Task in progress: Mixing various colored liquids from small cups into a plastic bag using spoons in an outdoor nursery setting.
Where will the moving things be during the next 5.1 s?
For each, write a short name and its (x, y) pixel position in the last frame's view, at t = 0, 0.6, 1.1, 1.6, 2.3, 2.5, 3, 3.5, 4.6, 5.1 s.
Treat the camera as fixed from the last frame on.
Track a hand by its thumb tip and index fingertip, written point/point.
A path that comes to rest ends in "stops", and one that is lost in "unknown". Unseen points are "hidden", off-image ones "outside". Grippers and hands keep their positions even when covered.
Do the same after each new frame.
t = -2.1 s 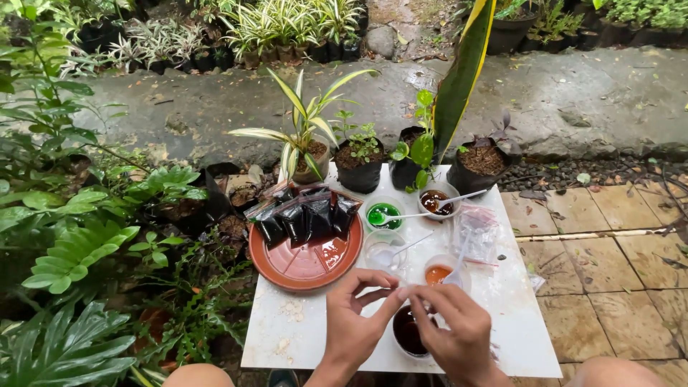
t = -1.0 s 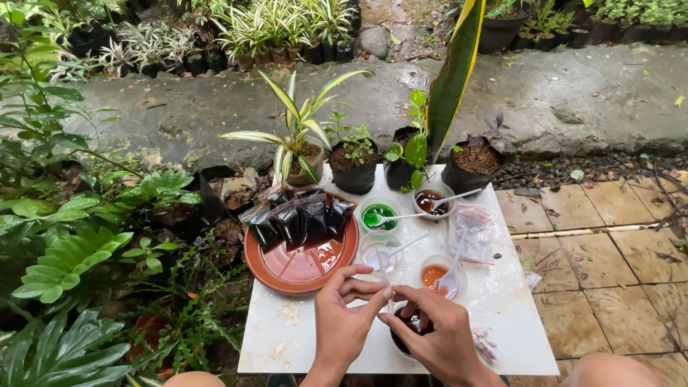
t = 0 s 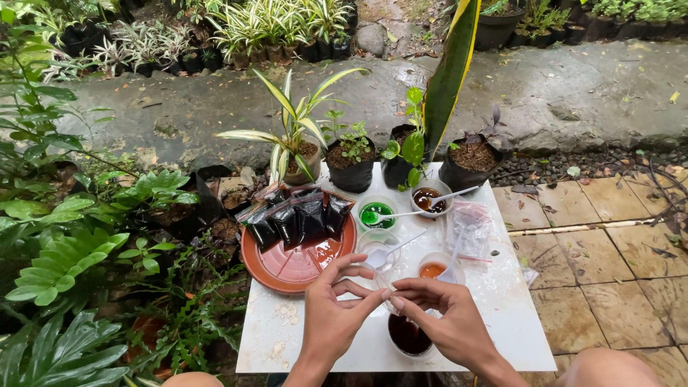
small clear zip bag: (386, 290) (383, 294) (390, 304) (394, 304) (395, 301) (397, 300) (383, 300) (378, 302) (395, 270) (392, 272)
left hand: (390, 292)/(368, 258) (376, 291)/(380, 285) (382, 303)/(385, 300) (387, 305)/(392, 295) (378, 301)/(390, 284) (379, 298)/(391, 281) (363, 297)/(377, 275) (368, 303)/(379, 280) (361, 264)/(370, 273) (355, 263)/(368, 265)
right hand: (394, 301)/(390, 287) (394, 304)/(392, 286) (399, 300)/(398, 282) (404, 302)/(396, 284) (409, 296)/(406, 275) (412, 290)/(415, 266) (386, 320)/(393, 293) (383, 315)/(389, 308) (432, 268)/(420, 282) (414, 286)/(411, 284)

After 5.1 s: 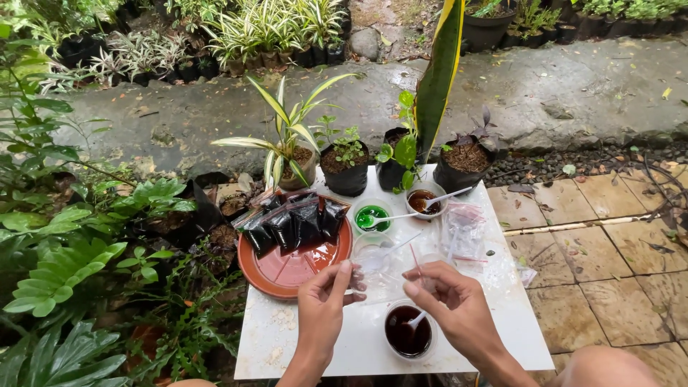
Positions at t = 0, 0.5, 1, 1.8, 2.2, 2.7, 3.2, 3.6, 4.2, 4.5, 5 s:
small clear zip bag: (385, 273) (385, 284) (391, 288) (398, 296) (397, 289) (403, 287) (403, 290) (409, 288) (404, 278) (405, 287) (404, 288)
left hand: (348, 266)/(362, 267) (347, 265)/(361, 269) (353, 268)/(367, 272) (360, 274)/(371, 273) (364, 276)/(374, 273) (368, 281)/(374, 282) (367, 282)/(370, 278) (387, 300)/(355, 240) (372, 291)/(352, 244) (366, 283)/(369, 277) (363, 280)/(366, 275)
right hand: (407, 286)/(404, 284) (417, 281)/(386, 278) (419, 302)/(396, 297) (415, 317)/(403, 291) (413, 299)/(405, 292) (417, 289)/(426, 314) (420, 305)/(411, 285) (422, 297)/(411, 287) (423, 297)/(422, 278) (416, 311)/(413, 276) (422, 311)/(419, 288)

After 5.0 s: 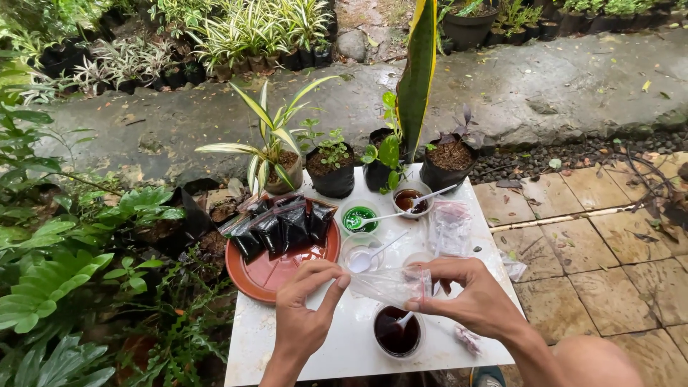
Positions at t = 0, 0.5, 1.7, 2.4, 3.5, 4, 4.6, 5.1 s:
small clear zip bag: (389, 285) (382, 284) (368, 335) (379, 323) (372, 302) (373, 305) (373, 303) (362, 286)
left hand: (348, 278)/(351, 274) (385, 312)/(405, 304) (364, 316)/(359, 326) (362, 314)/(365, 287) (379, 323)/(363, 316) (358, 319)/(362, 311) (354, 309)/(354, 295) (343, 301)/(348, 293)
right hand: (407, 307)/(405, 285) (389, 297)/(399, 280) (382, 338)/(382, 345) (394, 301)/(402, 323) (369, 337)/(380, 298) (385, 319)/(382, 302) (396, 311)/(393, 267) (423, 286)/(430, 267)

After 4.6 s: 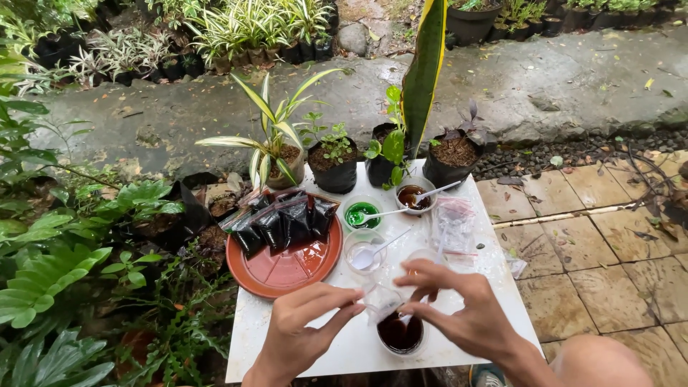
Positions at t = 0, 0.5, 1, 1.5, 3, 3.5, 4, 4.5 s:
small clear zip bag: (382, 302) (369, 284) (366, 286) (363, 279) (364, 294) (355, 306) stops
white plastic spoon: hidden (417, 305) (413, 309) (412, 308) (401, 282) (428, 276) (415, 305) (418, 302)
left hand: (362, 308)/(362, 293) (350, 299)/(355, 291) (343, 295)/(352, 282) (348, 293)/(347, 273) (352, 302)/(354, 259) (340, 307)/(348, 266) (343, 310)/(357, 279) (350, 310)/(355, 305)
right hand: (403, 310)/(401, 265) (429, 284)/(435, 265) (419, 295)/(420, 291) (412, 295)/(418, 308) (425, 292)/(422, 285) (453, 262)/(443, 264) (424, 286)/(426, 300) (425, 286)/(425, 296)

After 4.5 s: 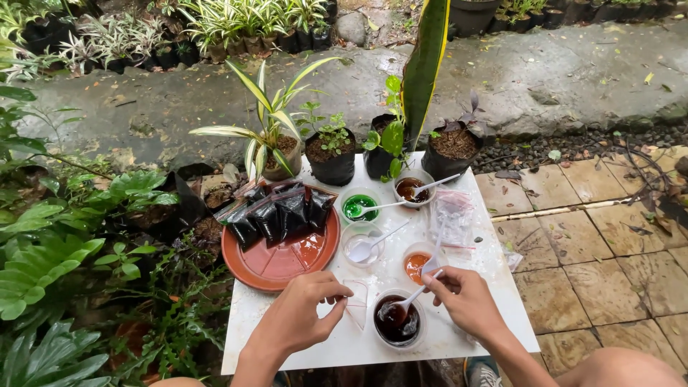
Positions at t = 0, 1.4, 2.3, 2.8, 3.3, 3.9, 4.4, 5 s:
white plastic spoon: (415, 295) (404, 276) (422, 290) (419, 300) (418, 301) (423, 300) (418, 306) (422, 301)
left hand: (347, 302)/(352, 297) (350, 304)/(362, 259) (347, 300)/(361, 258) (353, 302)/(368, 261) (356, 301)/(366, 262) (356, 302)/(367, 263) (350, 304)/(365, 268) (351, 313)/(363, 274)
right hand: (422, 278)/(422, 288) (429, 274)/(424, 271) (441, 277)/(436, 284) (424, 292)/(421, 297) (418, 293)/(417, 297) (428, 292)/(425, 289) (428, 303)/(423, 296) (446, 293)/(441, 296)

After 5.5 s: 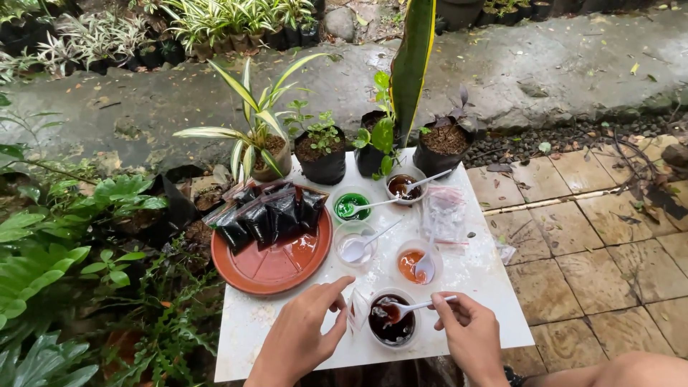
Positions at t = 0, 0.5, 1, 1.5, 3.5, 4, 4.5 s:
white plastic spoon: (417, 305) (429, 294) (401, 302) (379, 319) (418, 317) stops
left hand: (344, 313)/(354, 278) (352, 312)/(358, 277) (354, 311)/(362, 275) (353, 319)/(362, 278) (346, 318)/(349, 307) stops
right hand: (435, 296)/(430, 303) (459, 284)/(453, 292) (424, 306)/(417, 303) (390, 333)/(384, 321) unknown

